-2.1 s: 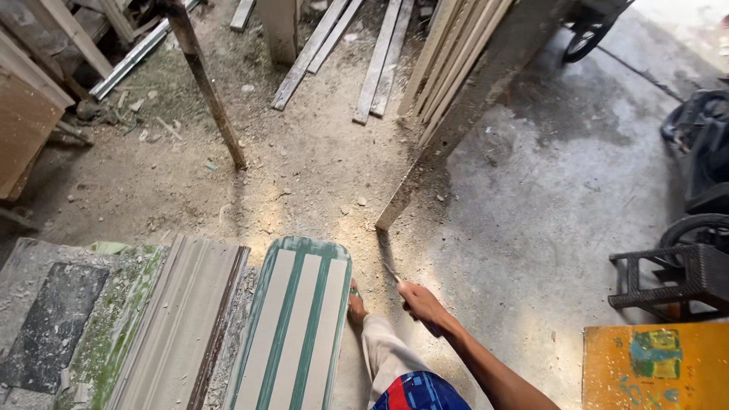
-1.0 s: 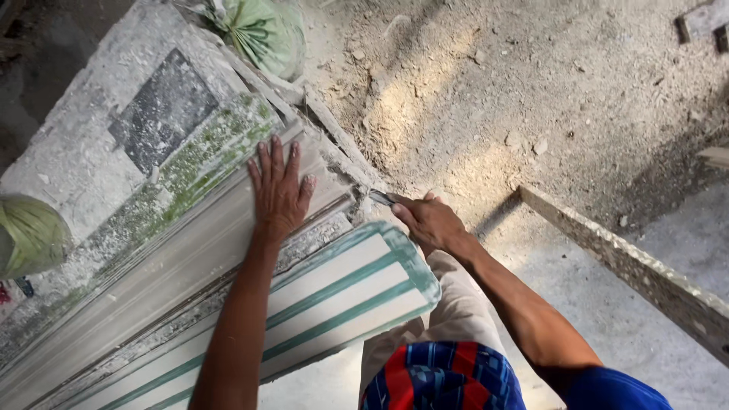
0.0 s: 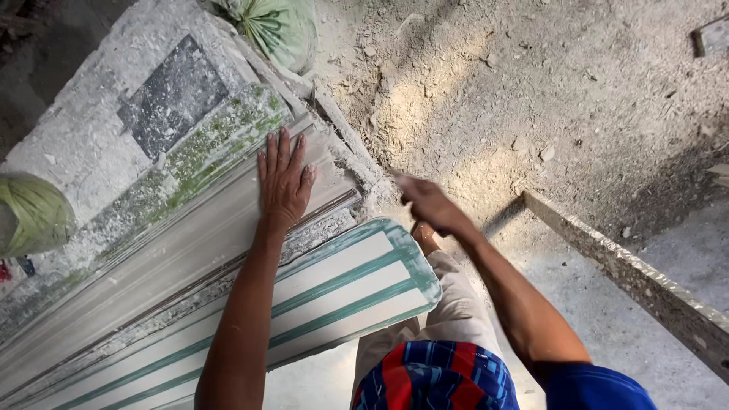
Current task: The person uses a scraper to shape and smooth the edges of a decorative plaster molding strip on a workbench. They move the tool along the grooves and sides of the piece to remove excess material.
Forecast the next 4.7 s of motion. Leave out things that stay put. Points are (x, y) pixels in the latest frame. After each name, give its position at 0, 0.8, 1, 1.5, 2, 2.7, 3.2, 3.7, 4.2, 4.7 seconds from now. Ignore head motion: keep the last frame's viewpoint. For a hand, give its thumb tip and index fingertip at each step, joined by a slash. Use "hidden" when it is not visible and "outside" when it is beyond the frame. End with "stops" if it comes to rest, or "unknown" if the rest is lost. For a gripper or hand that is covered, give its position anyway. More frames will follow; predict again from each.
metal scraper: (401, 180) (405, 113) (340, 33) (291, 65) (283, 51) (292, 67) (304, 73) (293, 65) (282, 56) (288, 54)
left hand: (314, 173)/(303, 140) (303, 160)/(274, 135) (301, 158)/(271, 135) (303, 161)/(271, 134) (293, 159)/(270, 135) (293, 163)/(265, 137) stops
right hand: (405, 182)/(397, 180) (419, 149)/(417, 117) (344, 27)/outside (268, 43)/(275, 45) outside/(272, 3) (285, 69)/(280, 54) (278, 25)/(280, 21) unknown

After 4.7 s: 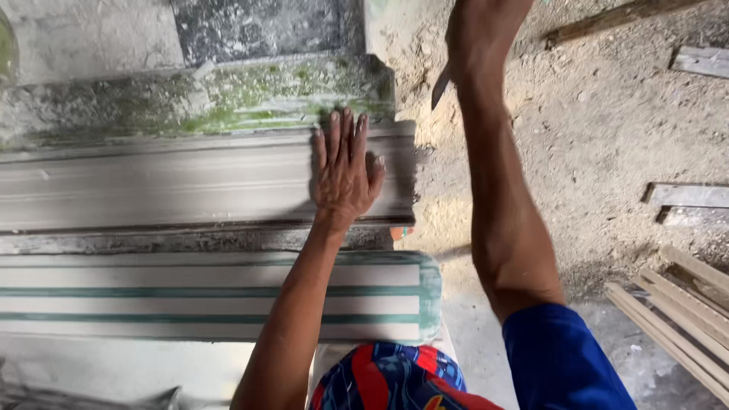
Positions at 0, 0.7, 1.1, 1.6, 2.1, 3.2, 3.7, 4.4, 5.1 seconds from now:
metal scraper: (447, 57) (458, 60) (443, 79) (456, 110) (443, 150) (463, 236) (437, 228) (435, 202) (420, 190)

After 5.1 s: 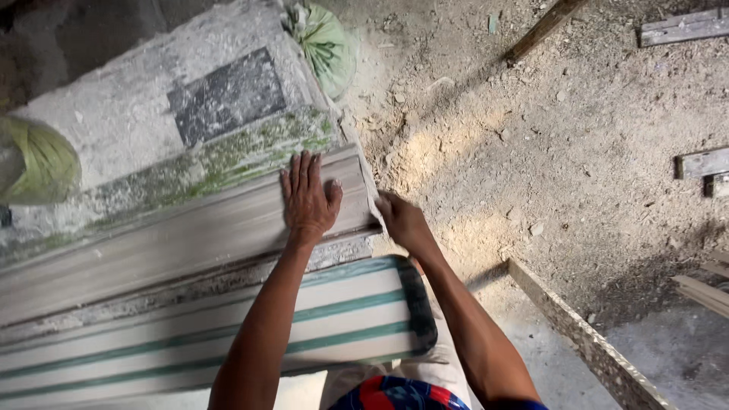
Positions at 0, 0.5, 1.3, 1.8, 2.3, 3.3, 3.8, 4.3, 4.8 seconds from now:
metal scraper: (383, 203) (383, 170) (303, 256) (241, 189) (294, 166) (253, 206) (321, 182) (284, 196) (271, 194)
left hand: (338, 190)/(319, 161) (342, 191)/(317, 159) (160, 249)/(124, 245) (137, 252)/(102, 252) (104, 259)/(91, 256) (130, 258)/(102, 253) stops
right hand: (378, 206)/(379, 202) (386, 189)/(384, 190) (303, 267)/(311, 255) (246, 198)/(252, 197) (302, 168)/(307, 157) (243, 184)/(259, 186) (303, 166)/(315, 169) (287, 178)/(293, 185) (280, 172)/(297, 169)

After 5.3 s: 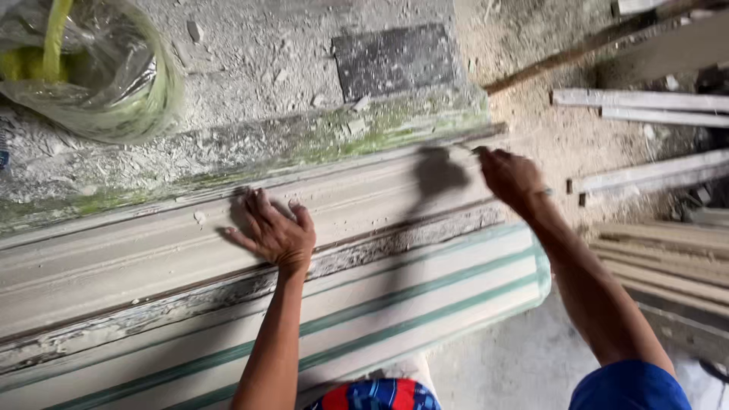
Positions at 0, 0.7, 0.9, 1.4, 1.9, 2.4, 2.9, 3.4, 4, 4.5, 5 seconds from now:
metal scraper: (484, 156) (545, 143) (495, 141) (489, 140) (492, 143) (513, 135) (486, 129) (451, 138) (431, 140) (446, 136) (451, 155)
left hand: (290, 210)/(261, 195) (290, 212)/(262, 204) (286, 211)/(259, 201) (264, 223)/(222, 238) (280, 228)/(223, 240) (276, 228)/(224, 242) (276, 223)/(233, 243) (274, 226)/(225, 243) (271, 225)/(223, 235) (278, 228)/(224, 233) (279, 229)/(225, 233)
right hand: (484, 170)/(479, 163) (548, 150)/(546, 155) (512, 150)/(500, 140) (510, 153)/(491, 141) (504, 142)/(486, 142) (522, 145)/(514, 139) (499, 136)/(484, 133) (460, 144)/(459, 142) (438, 149)/(453, 145) (456, 145)/(453, 144) (462, 162)/(445, 162)

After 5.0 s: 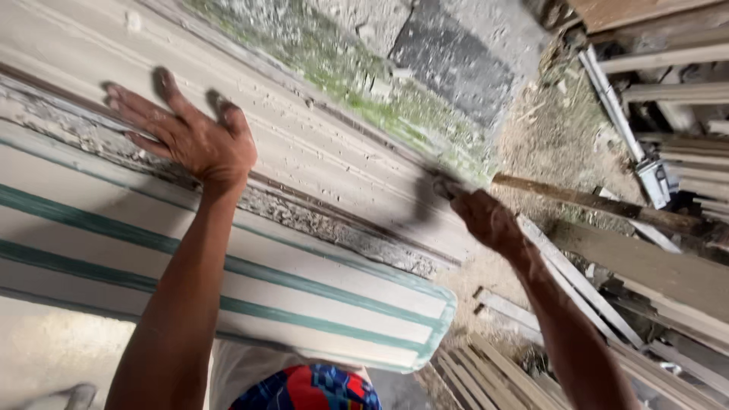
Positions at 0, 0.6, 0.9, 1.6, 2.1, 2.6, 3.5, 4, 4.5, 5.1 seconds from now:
metal scraper: (453, 194) (469, 202) (487, 210) (399, 159) (464, 195) (563, 272) (159, 9) (184, 28) (238, 68) outside
left hand: (231, 121)/(160, 73) (225, 116)/(153, 74) (221, 116)/(146, 81) (227, 116)/(157, 71) (216, 98)/(166, 70) (215, 99)/(166, 74) (228, 103)/(160, 74) (221, 129)/(144, 82) outside outside
right hand: (457, 208)/(444, 195) (475, 223)/(467, 209) (497, 228)/(489, 211) (400, 174)/(397, 159) (466, 212)/(463, 194) (558, 269)/(554, 274) (173, 39)/(187, 41) (180, 41)/(213, 53) (219, 72)/(246, 75) outside

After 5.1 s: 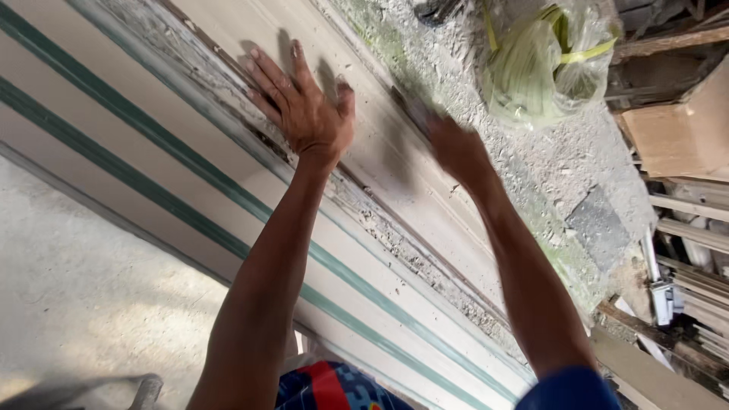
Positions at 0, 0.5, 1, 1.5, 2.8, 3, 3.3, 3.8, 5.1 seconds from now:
metal scraper: (424, 118) (385, 65) (491, 207) (505, 212) (496, 210) (564, 296) (545, 309) (500, 215) (469, 214)
left hand: (345, 89)/(290, 55) (340, 85)/(288, 50) (336, 96)/(294, 54) (329, 92)/(295, 53) (323, 84)/(289, 57) (317, 81)/(285, 59) (325, 90)/(289, 60) (302, 77)/(274, 55) (297, 73)/(267, 46)
right hand: (442, 136)/(419, 116) (397, 92)/(389, 83) (489, 220)/(492, 222) (501, 229)/(499, 224) (486, 202)/(479, 198) (551, 287)/(548, 279) (564, 305)/(550, 294) (530, 227)/(499, 214) (495, 222)/(478, 219)

